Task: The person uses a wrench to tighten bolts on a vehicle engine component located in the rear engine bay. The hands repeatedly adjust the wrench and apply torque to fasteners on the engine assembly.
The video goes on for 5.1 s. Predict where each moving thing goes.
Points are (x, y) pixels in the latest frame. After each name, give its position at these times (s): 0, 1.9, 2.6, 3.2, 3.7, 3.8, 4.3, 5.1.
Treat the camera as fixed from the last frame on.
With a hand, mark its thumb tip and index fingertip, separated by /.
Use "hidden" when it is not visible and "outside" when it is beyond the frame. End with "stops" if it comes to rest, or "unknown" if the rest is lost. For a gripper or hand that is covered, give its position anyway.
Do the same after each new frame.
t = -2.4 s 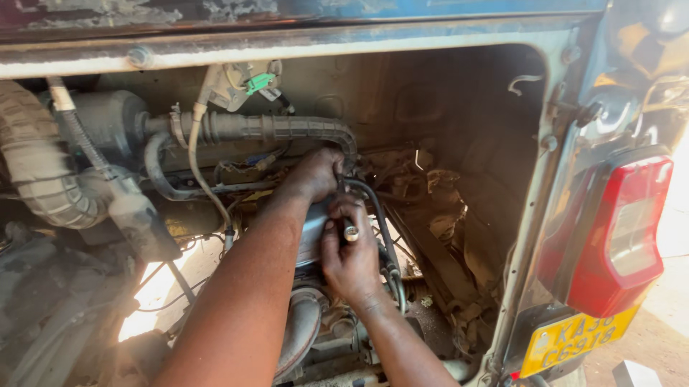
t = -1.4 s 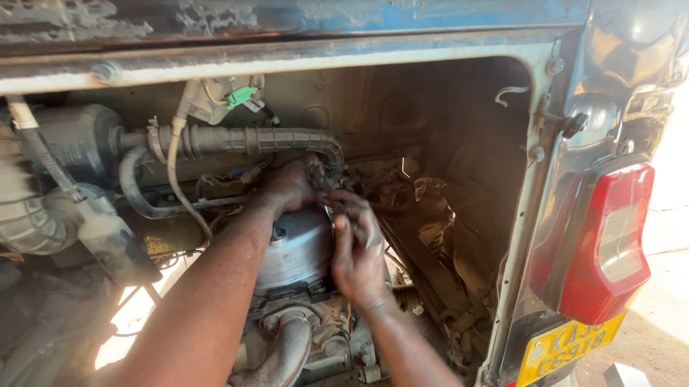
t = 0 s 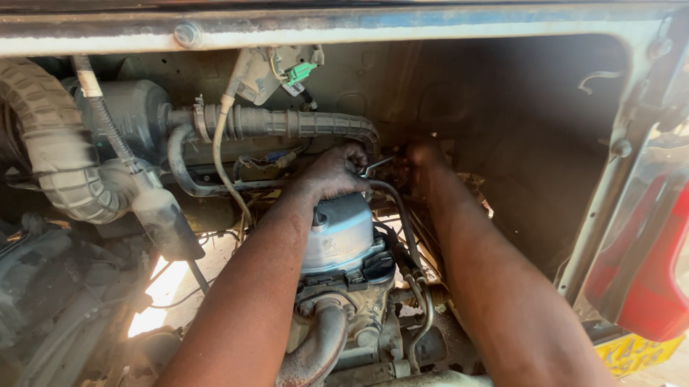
steel offset ring wrench: (385, 160) (361, 190) (396, 155) (419, 162) (419, 148) (411, 149) (354, 201) (416, 156)
left hand: (365, 190)/(362, 167) (367, 181)/(362, 173) stops
right hand: (405, 134)/(393, 139) (371, 203)/(371, 194) (404, 141)/(397, 137) (423, 158)/(408, 156) (448, 137)/(439, 134) (433, 139)/(428, 135) (360, 219)/(365, 204) (431, 148)/(422, 149)

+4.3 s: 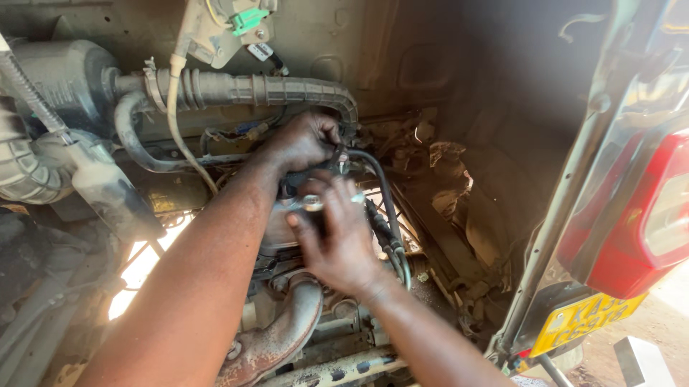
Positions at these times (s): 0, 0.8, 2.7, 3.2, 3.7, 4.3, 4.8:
steel offset ring wrench: (324, 178) (392, 129) (377, 126) (321, 169) (385, 122) (384, 131) (392, 140)
right hand: (326, 197)/(332, 180) (407, 120)/(398, 121) (399, 115)/(394, 113) (311, 205)/(309, 186) (425, 99)/(412, 100) (418, 121)/(412, 114) (400, 139)/(398, 138)

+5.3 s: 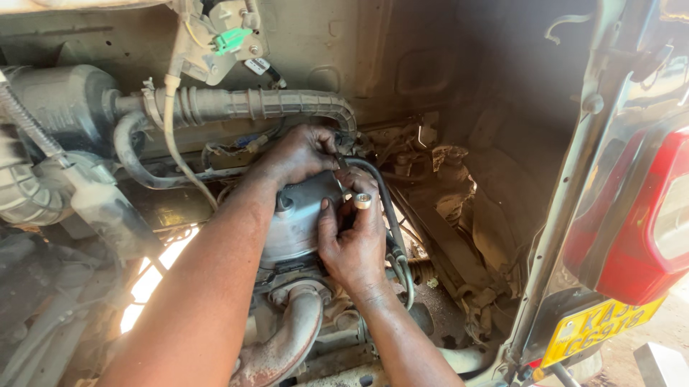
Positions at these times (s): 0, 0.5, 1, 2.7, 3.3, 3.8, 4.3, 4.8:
steel offset ring wrench: (350, 178) (349, 182) (350, 185) (311, 180) (376, 133) (381, 140) (378, 152) (373, 126)
right hand: (327, 203)/(343, 178) (325, 205)/(340, 178) (325, 205)/(338, 175) (291, 214)/(294, 200) (406, 114)/(398, 111) (406, 131)/(406, 128) (391, 150)/(377, 157) (404, 108)/(389, 113)

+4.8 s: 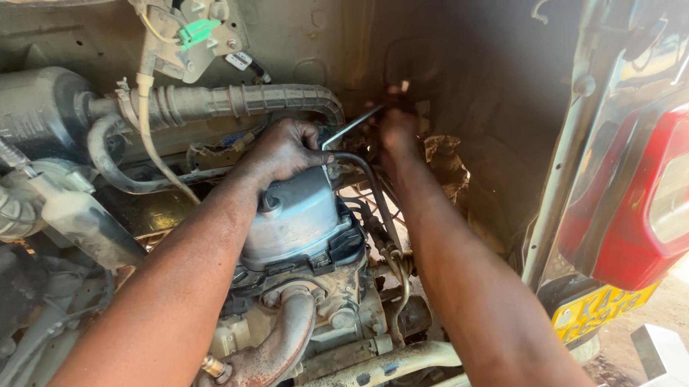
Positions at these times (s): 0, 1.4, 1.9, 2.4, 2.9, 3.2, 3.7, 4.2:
steel offset ring wrench: (363, 117) (364, 128) (358, 166) (380, 131) (353, 133) (350, 131) (339, 131) (348, 137)
right hand: (395, 96)/(379, 102) (413, 87)/(405, 84) (362, 166)/(378, 174) (420, 96)/(413, 102) (377, 98)/(375, 93) (380, 91)/(375, 89) (358, 95)/(358, 99) (372, 96)/(369, 102)

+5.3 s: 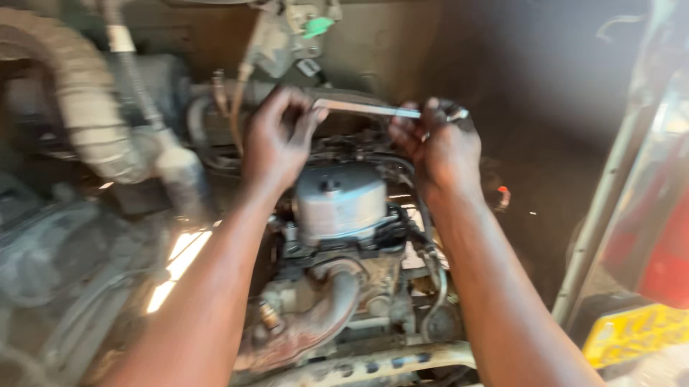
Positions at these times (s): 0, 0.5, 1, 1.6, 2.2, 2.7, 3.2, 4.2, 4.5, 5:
steel offset ring wrench: (385, 111) (345, 198) (301, 207) (314, 182) (323, 165) (330, 144) (323, 140) (323, 160) (336, 122) (442, 140)
left hand: (319, 113)/(310, 115) (281, 199)/(269, 198) (278, 186)/(266, 189) (213, 203)/(236, 219) (270, 190)/(269, 167) (280, 176)/(282, 156) (259, 172)/(270, 150) (281, 186)/(283, 145) (275, 154)/(272, 136) (401, 187)/(389, 174)
right hand: (434, 101)/(428, 100) (375, 195)/(391, 182) (304, 220)/(318, 247) (93, 274)/(169, 280) (364, 171)/(350, 160) (369, 151)/(350, 137) (357, 134)/(346, 132) (325, 183)/(326, 174) (398, 140)/(384, 121) (478, 129)/(490, 131)

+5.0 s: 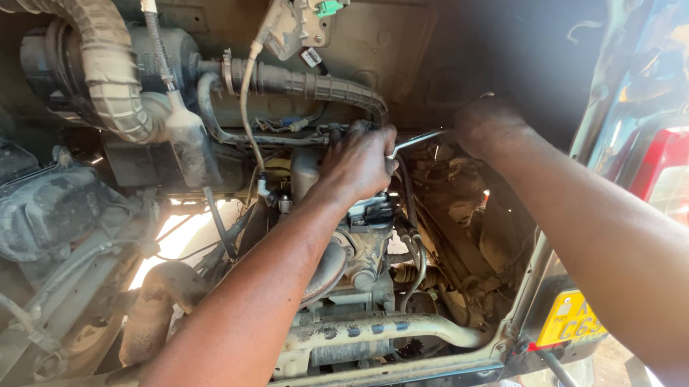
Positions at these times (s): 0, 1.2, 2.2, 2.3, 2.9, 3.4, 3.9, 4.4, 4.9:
steel offset ring wrench: (433, 133) (423, 153) hidden hidden hidden hidden hidden hidden hidden
left hand: (396, 168)/(386, 156) (388, 164)/(395, 146) (389, 191)/(367, 174) (374, 186)/(350, 172) (372, 168)/(356, 148) (321, 126)/(314, 129) (321, 142)/(314, 144) (318, 143)/(311, 143) (312, 139)/(306, 139)
right hand: (463, 128)/(474, 132) (434, 158)/(453, 147) outside unknown

